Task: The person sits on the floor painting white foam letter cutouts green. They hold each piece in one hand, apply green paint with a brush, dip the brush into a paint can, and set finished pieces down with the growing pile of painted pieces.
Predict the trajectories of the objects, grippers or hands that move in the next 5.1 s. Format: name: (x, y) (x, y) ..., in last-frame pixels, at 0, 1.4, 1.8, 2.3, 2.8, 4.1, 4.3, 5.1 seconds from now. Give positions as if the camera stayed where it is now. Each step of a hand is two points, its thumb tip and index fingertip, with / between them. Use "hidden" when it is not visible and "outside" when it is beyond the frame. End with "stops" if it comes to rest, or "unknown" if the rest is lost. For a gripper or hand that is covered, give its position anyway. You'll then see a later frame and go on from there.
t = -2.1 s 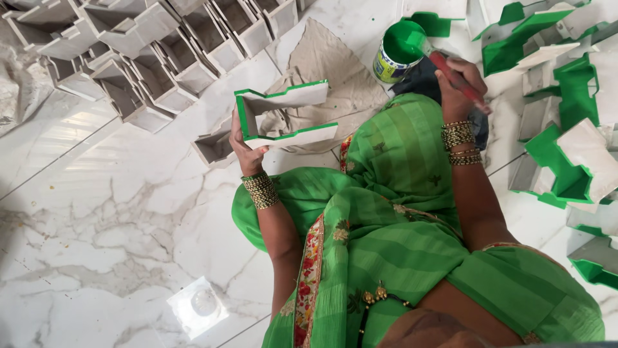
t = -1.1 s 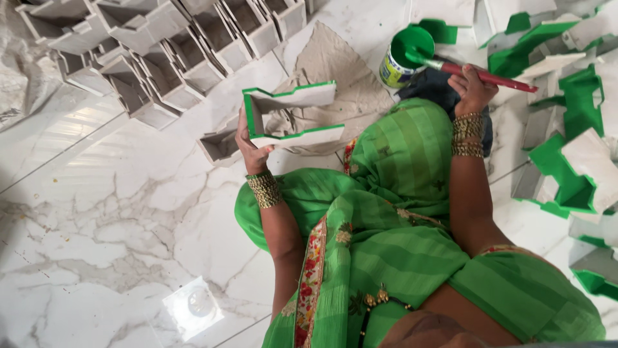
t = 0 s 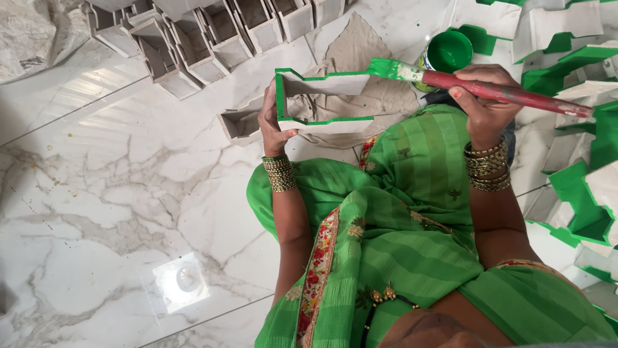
white U-shaped foam cutout with green edges: (319, 101) (307, 133) (304, 136) (292, 133) (239, 124) (131, 131) (133, 126) (118, 142)
red-handled paintbrush: (478, 89) (455, 146) (483, 157) (474, 152) (420, 154) (185, 182) (157, 166) (93, 194)
left hand: (296, 132)/(277, 81) (284, 166)/(263, 109) (280, 171)/(260, 113) (267, 167)/(249, 114) (217, 161)/(205, 128) (118, 169)/(162, 133) (122, 170)/(168, 137) (97, 189)/(156, 152)
right hand: (451, 88)/(465, 77) (418, 141)/(434, 129) (443, 146)/(461, 138) (437, 144)/(457, 131) (409, 156)/(433, 141) (181, 196)/(200, 173) (153, 180)/(173, 157) (82, 208)/(100, 178)

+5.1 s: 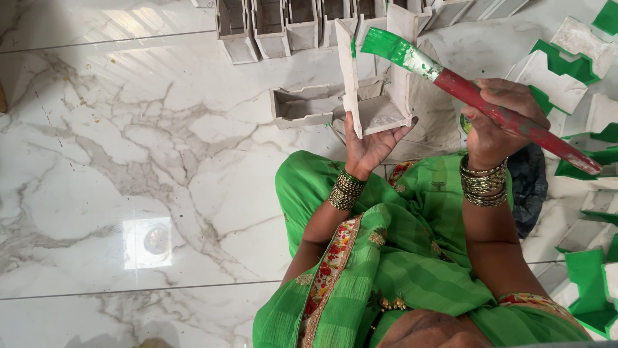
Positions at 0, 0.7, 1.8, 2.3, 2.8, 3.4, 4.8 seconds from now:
red-handled paintbrush: (480, 102) (483, 103) (486, 125) (493, 135) (482, 149) (481, 128) (501, 113)
right hand: (462, 109)/(490, 93) (455, 107)/(488, 96) (457, 125)/(485, 112) (462, 131)/(489, 121) (484, 177)/(495, 163) (461, 142)/(484, 135) (478, 121)/(499, 117)

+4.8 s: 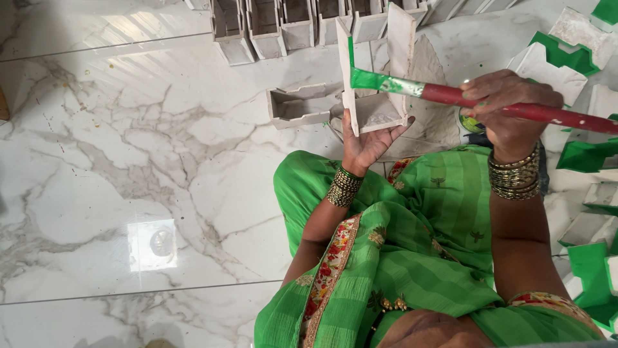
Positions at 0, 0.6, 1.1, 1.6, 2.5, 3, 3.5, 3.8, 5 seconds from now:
red-handled paintbrush: (485, 102) (485, 112) (475, 120) (463, 115) (469, 114) (475, 120) (468, 128) (470, 122) (456, 120)
left hand: (343, 107)/(385, 94) (341, 106)/(383, 94) (339, 104)/(383, 95) (340, 103)/(383, 97) (341, 102)/(384, 95) (342, 102)/(384, 96) (339, 102)/(379, 100) (337, 105)/(374, 101) (339, 108)/(373, 107)
right hand: (463, 110)/(483, 106) (459, 115)/(482, 115) (447, 118)/(467, 123) (438, 119)/(455, 118) (441, 116)/(457, 114) (445, 123)/(460, 123) (438, 133)/(455, 129) (448, 130)/(464, 122) (439, 127)/(455, 118)

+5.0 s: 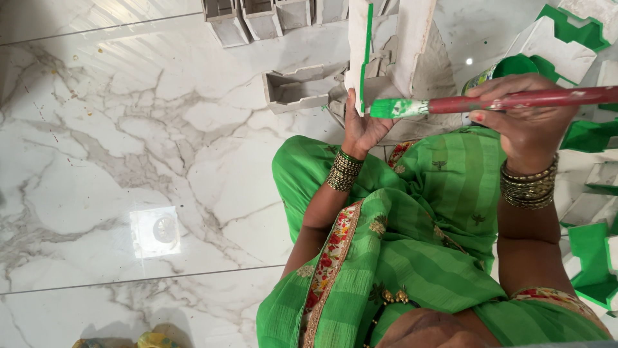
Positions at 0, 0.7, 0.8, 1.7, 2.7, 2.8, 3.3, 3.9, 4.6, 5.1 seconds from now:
white U-shaped foam cutout with green edges: (386, 58) (385, 59) (386, 58) (387, 55) (370, 53) (369, 52) (369, 51) (392, 57) (396, 55) (383, 57)
red-handled paintbrush: (495, 102) (490, 98) (492, 98) (492, 96) (462, 128) (473, 129) (474, 136) (570, 92) (578, 81) outside
left hand: (347, 90)/(386, 88) (347, 89)/(386, 85) (347, 89)/(385, 84) (348, 87)/(386, 82) (341, 86)/(376, 87) (340, 83)/(367, 89) (340, 85)/(370, 89) (359, 84)/(415, 82) (363, 79)/(421, 76) (355, 82)/(393, 76)
right hand: (473, 111)/(495, 99) (463, 105)/(483, 87) (469, 106)/(494, 88) (466, 108)/(493, 89) (430, 132)/(446, 126) (434, 130)/(453, 126) (436, 136)/(457, 130) (541, 95)/(582, 90) (541, 86)/(574, 80) outside

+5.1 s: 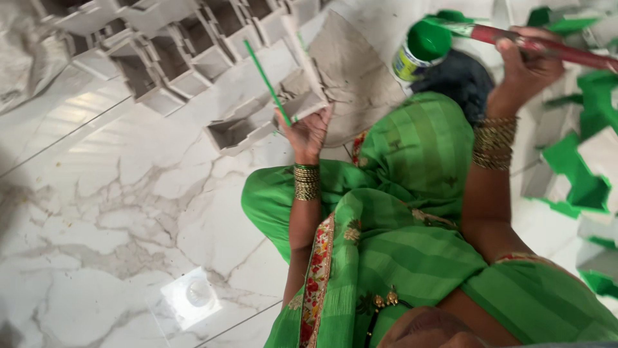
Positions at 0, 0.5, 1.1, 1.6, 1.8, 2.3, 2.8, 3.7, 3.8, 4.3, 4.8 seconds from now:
white U-shaped foam cutout with green edges: (288, 79) (310, 54) (305, 35) (309, 43) (309, 49) (315, 52) (311, 52) (307, 48) stops
red-handled paintbrush: (521, 42) (516, 20) outside (517, 17) (513, 34) (511, 42) (488, 6) outside outside outside outside
left hand: (274, 109)/(305, 90) (292, 84)/(324, 70) (289, 67)/(323, 56) (292, 76)/(327, 65) (292, 82)/(327, 70) (295, 84)/(332, 70) (290, 85)/(329, 68) unknown
right hand: (502, 39)/(526, 33) (501, 9)/(520, 2) outside (521, 1)/(528, 6) (516, 21)/(529, 25) (510, 34)/(528, 32) (485, 22)/(515, 3) (441, 2)/outside outside outside outside

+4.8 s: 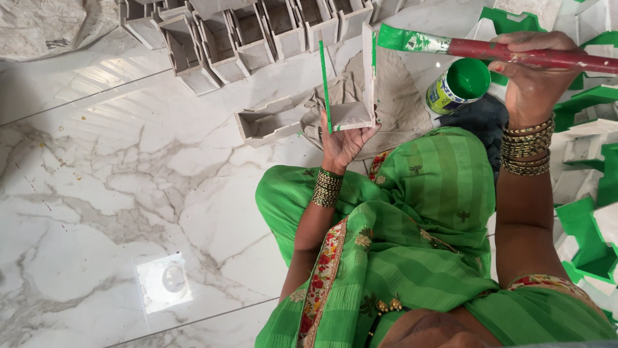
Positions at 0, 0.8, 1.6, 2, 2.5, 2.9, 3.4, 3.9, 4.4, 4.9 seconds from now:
white U-shaped foam cutout with green edges: (349, 85) (345, 85) (340, 86) (337, 86) (334, 86) (331, 85) (327, 86) stops
red-handled paintbrush: (499, 52) (499, 44) (489, 76) (489, 90) (490, 99) (488, 110) (459, 126) (457, 134) (452, 130) (450, 117)
right hand: (490, 62)/(521, 44) (494, 52)/(527, 32) (475, 85)/(503, 66) (473, 94)/(490, 78) (469, 103)/(486, 93) (463, 109)/(482, 99) (433, 122)/(456, 122) (430, 133)/(451, 128) (429, 131)/(446, 122) (426, 124)/(444, 110)

